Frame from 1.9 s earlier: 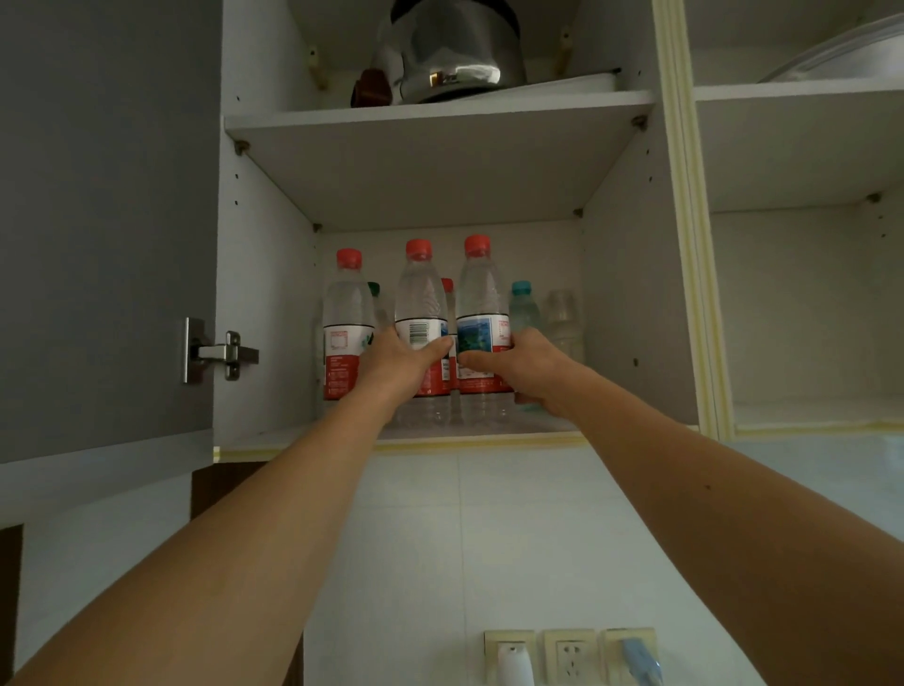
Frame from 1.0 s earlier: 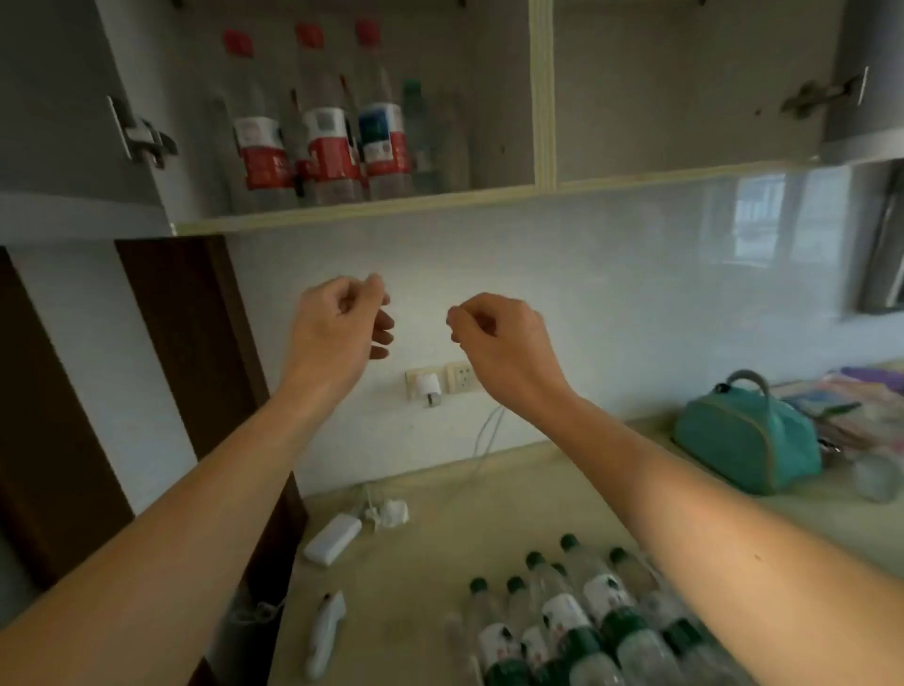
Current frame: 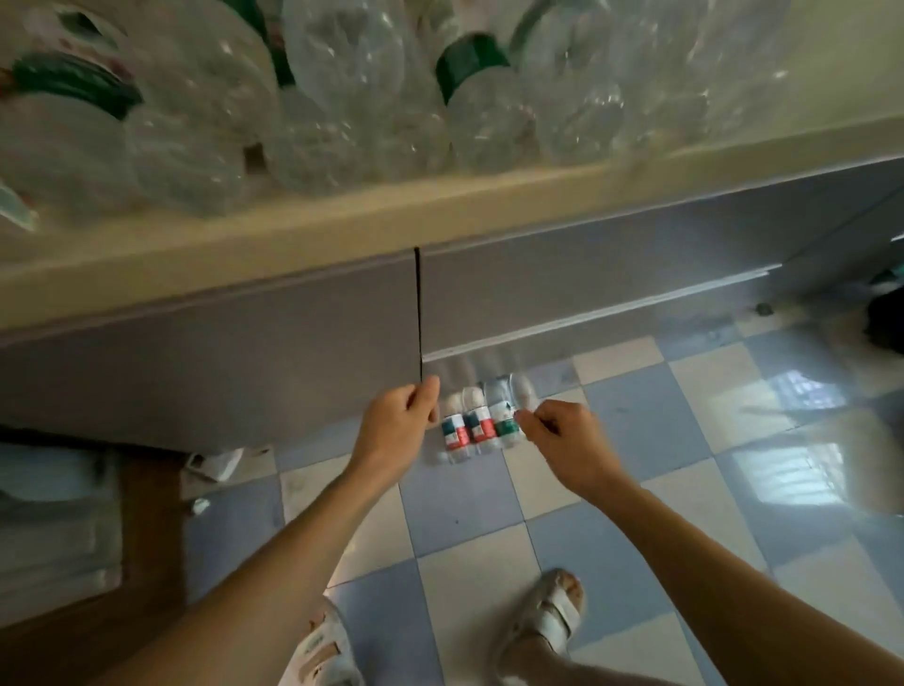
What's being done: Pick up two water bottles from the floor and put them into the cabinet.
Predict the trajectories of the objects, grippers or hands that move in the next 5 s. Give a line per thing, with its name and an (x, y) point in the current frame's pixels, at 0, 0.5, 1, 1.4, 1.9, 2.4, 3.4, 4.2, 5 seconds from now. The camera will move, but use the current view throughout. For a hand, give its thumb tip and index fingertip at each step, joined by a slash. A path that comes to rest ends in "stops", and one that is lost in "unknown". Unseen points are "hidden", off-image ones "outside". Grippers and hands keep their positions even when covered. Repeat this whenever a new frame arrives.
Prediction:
red-label water bottle: (453, 427) (453, 427) (455, 431) (442, 453) (438, 453) (447, 437) (443, 429) (422, 411) hidden
red-label water bottle: (480, 420) (480, 420) (473, 428) (461, 454) (458, 455) (463, 437) (466, 434) (480, 400) hidden
left hand: (434, 377)/(432, 420) (450, 416)/(444, 417) (461, 434)/(440, 406) (444, 462)/(436, 435) (446, 414)/(443, 406) (449, 417)/(450, 401) (452, 440)/(442, 414) (447, 437)/(414, 406) unknown
right hand: (522, 410)/(541, 446) (493, 427)/(487, 425) (479, 436)/(482, 425) (468, 451)/(475, 453) (458, 413)/(457, 417) (464, 418)/(469, 403) (455, 441)/(468, 420) (454, 435)/(467, 403) unknown

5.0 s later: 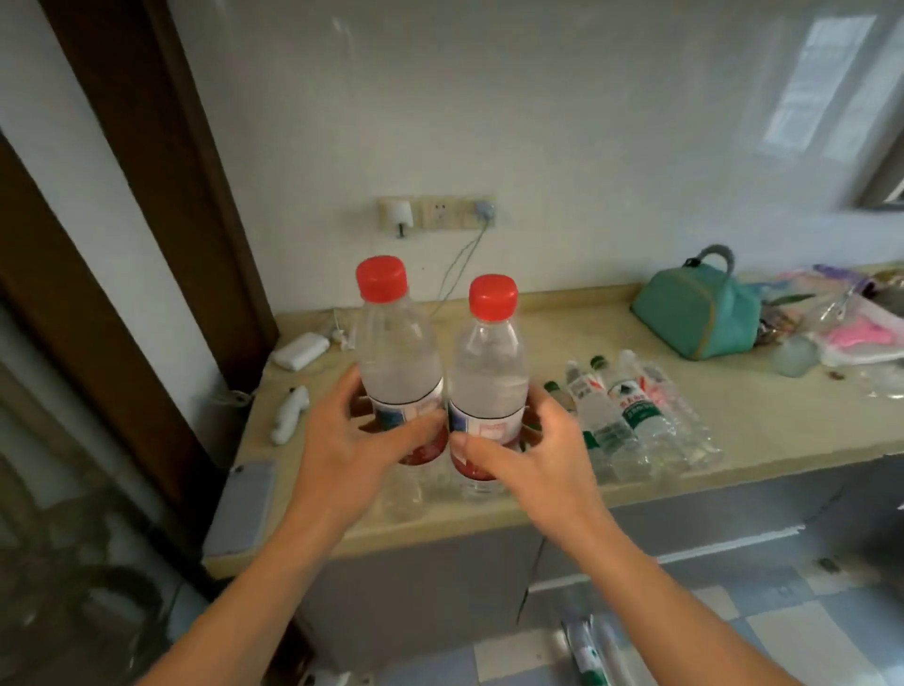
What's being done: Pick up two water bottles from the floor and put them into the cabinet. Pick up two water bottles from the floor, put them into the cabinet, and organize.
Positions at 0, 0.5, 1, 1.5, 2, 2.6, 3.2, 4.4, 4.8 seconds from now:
red-label water bottle: (401, 371) outside outside outside outside outside outside hidden hidden
red-label water bottle: (489, 389) outside outside outside outside outside outside hidden hidden
left hand: (445, 419)/(409, 366) outside outside outside outside outside outside (630, 610)/(619, 604) (601, 632)/(589, 627)
right hand: (458, 442)/(481, 393) outside outside outside outside outside outside/(519, 78) (681, 636)/(679, 636) (638, 642)/(632, 642)

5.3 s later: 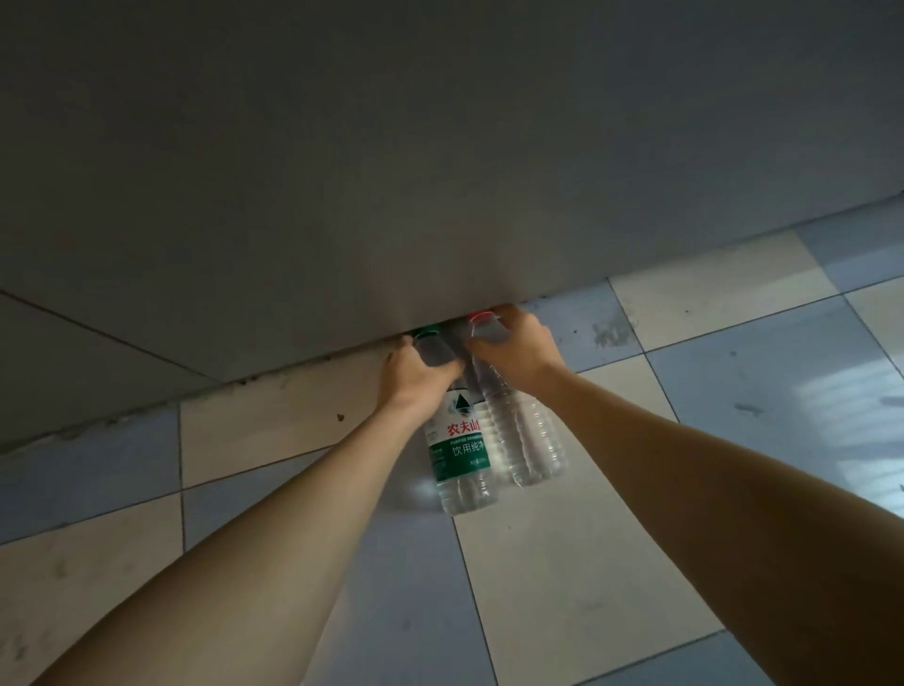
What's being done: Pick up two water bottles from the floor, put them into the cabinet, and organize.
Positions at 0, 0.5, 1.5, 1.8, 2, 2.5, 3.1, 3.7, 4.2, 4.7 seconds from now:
green-label water bottle: (455, 429) (439, 445) (389, 443) (388, 441) (344, 457) hidden hidden hidden hidden hidden
unlabeled clear bottle with red cap: (516, 407) (526, 427) (463, 383) (466, 389) (471, 413) hidden hidden hidden hidden hidden
left hand: (464, 356)/(426, 341) (465, 402)/(440, 347) (441, 468)/(383, 406) (442, 459)/(392, 406) (419, 490)/(356, 427) unknown
right hand: (470, 342)/(484, 319) (481, 389)/(483, 334) (451, 422)/(481, 345) (448, 421)/(474, 360) (451, 454)/(483, 374) unknown

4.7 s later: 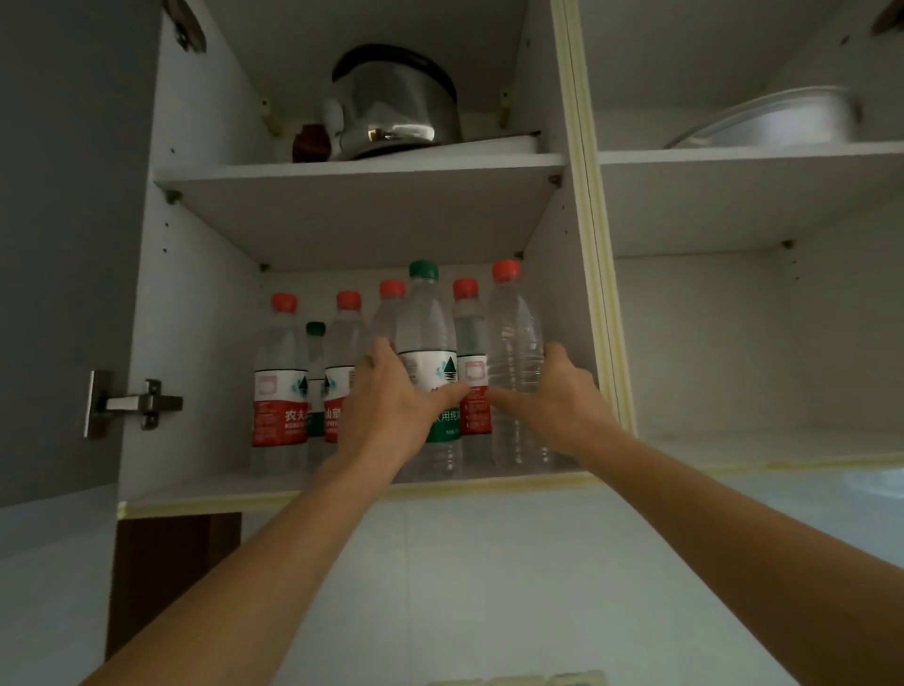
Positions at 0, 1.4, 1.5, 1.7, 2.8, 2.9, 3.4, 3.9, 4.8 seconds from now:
red-label water bottle: (281, 386) (281, 386) (281, 386) (281, 386) (261, 384) (258, 385) (233, 387) (231, 385) (231, 392)
red-label water bottle: (345, 368) (345, 368) (345, 368) (345, 368) (314, 384) (305, 385) (288, 388) (285, 389) (278, 381)
green-label water bottle: (428, 371) (452, 374) stops
left hand: (470, 381)/(399, 347) (491, 390)/(401, 341) (492, 390)/(402, 341) (475, 384)/(426, 336) (277, 404)/(237, 331) (269, 407)/(237, 337) (234, 437)/(225, 361) (233, 433)/(224, 362) (409, 379)/(387, 333)
right hand: (479, 386)/(528, 362) (510, 427)/(553, 375) (511, 421)/(544, 366) (464, 393)/(485, 339) (307, 422)/(322, 407) (293, 423)/(314, 403) (277, 427)/(295, 401) (270, 425)/(292, 400) (438, 379)/(484, 329)

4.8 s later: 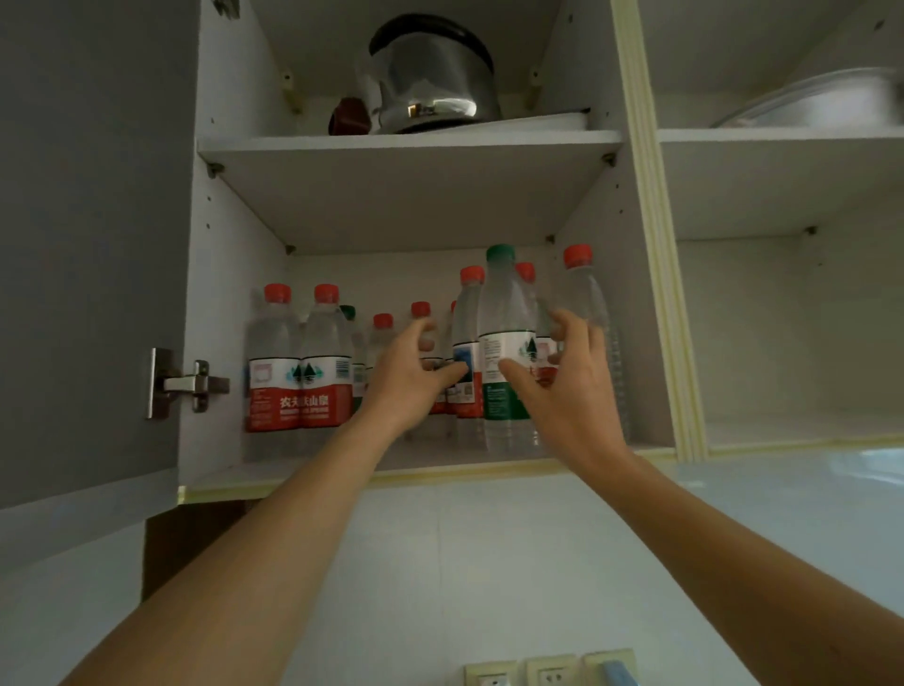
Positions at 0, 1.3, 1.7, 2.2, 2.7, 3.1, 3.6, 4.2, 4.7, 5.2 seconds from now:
red-label water bottle: (470, 359) (427, 365) (380, 367) (372, 370) (367, 370) (366, 369) (367, 369) (367, 369) (394, 334) (394, 334)
green-label water bottle: (508, 354) (511, 354) (481, 353) (431, 362) (422, 366) (419, 366) (418, 365) (432, 363) stops
left hand: (466, 360)/(438, 314) (439, 393)/(405, 319) (402, 399)/(356, 310) (401, 398)/(352, 317) (390, 416)/(353, 329) (385, 417)/(353, 332) (380, 419)/(350, 335) (380, 411)/(353, 336) (498, 341)/(475, 306) (495, 267)/(467, 268)
right hand: (504, 359)/(548, 308) (494, 393)/(537, 331) (466, 396)/(497, 338) (416, 406)/(442, 367) (411, 407)/(436, 369) (408, 408)/(432, 368) (406, 407)/(432, 369) (428, 374)/(445, 361) (559, 387)/(584, 337) (568, 380)/(607, 326)

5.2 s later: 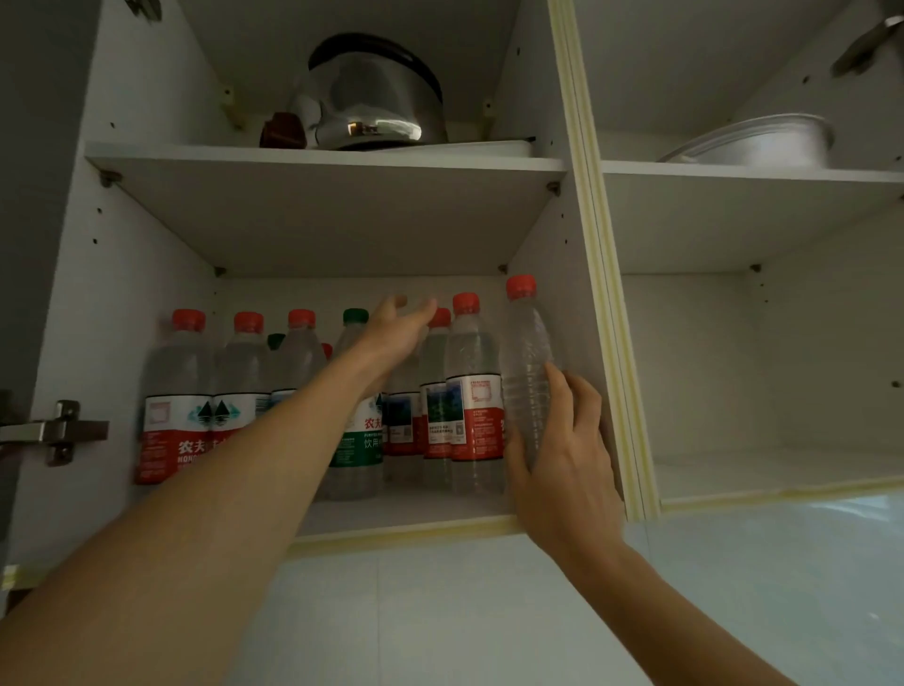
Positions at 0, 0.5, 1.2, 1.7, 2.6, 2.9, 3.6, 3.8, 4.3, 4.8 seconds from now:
red-label water bottle: (436, 399) (430, 398) (409, 402) stops
unlabeled clear bottle with red cap: (530, 379) (531, 376) (531, 379) (534, 378) (533, 379) (534, 380) (516, 393) (513, 392) stops
left hand: (435, 297)/(409, 297) (439, 317)/(437, 304) (417, 313)/(405, 309) (481, 310)/(462, 257) (474, 313)/(467, 304) (466, 319)/(462, 297) (427, 458)/(420, 337) (428, 459)/(422, 348) (426, 460)/(419, 352) (419, 469)/(411, 355)
right hand: (507, 423)/(549, 363) (510, 424)/(551, 364) (510, 422)/(551, 364) (512, 423)/(556, 362) (515, 425)/(550, 363) (516, 422)/(553, 361) (498, 432)/(534, 378) (504, 431)/(525, 395) (505, 428)/(520, 404) (525, 459)/(496, 349)

